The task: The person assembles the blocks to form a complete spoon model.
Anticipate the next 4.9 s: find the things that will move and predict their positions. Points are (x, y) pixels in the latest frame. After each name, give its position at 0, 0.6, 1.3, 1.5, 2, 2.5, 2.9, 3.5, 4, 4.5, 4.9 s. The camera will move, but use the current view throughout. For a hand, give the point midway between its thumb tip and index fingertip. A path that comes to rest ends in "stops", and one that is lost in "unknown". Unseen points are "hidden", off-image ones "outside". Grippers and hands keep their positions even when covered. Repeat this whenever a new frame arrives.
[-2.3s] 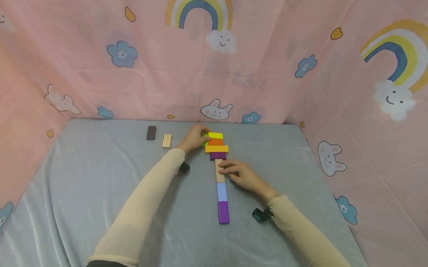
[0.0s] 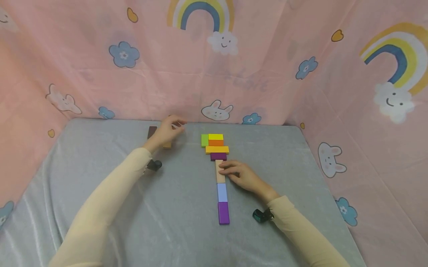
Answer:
striped wooden block: (168, 145) (168, 145) (168, 145) (168, 145) (168, 141) (168, 141) (168, 141) (168, 141) (178, 139) (199, 135) (214, 136)
left hand: (192, 126) (174, 131) (175, 140) (175, 140) (175, 141) (174, 141) (173, 142) (174, 142) (183, 140) (204, 137) (220, 136)

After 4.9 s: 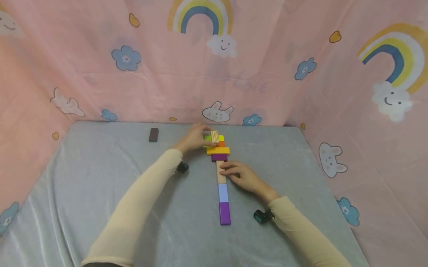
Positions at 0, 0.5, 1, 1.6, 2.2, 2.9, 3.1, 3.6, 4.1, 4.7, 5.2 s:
striped wooden block: (215, 136) (227, 138) stops
left hand: (221, 137) (232, 138) (234, 138) (234, 139) (235, 139) (234, 139) (233, 139) (225, 134) (196, 130) (169, 132) (160, 134)

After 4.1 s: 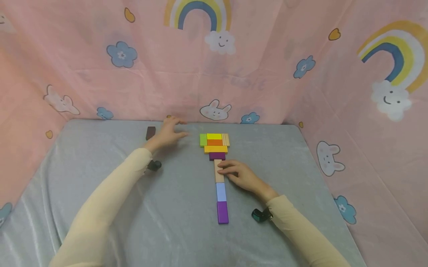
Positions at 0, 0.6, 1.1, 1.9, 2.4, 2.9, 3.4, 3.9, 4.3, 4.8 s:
dark brown block: (150, 133) (150, 133) (150, 133) (151, 133) (152, 133) (151, 132) (156, 133) (170, 130) (187, 127) (204, 127)
left hand: (194, 128) (166, 130) (157, 133) (157, 134) (156, 135) (155, 136) (158, 134) (172, 131) (189, 127) (206, 128)

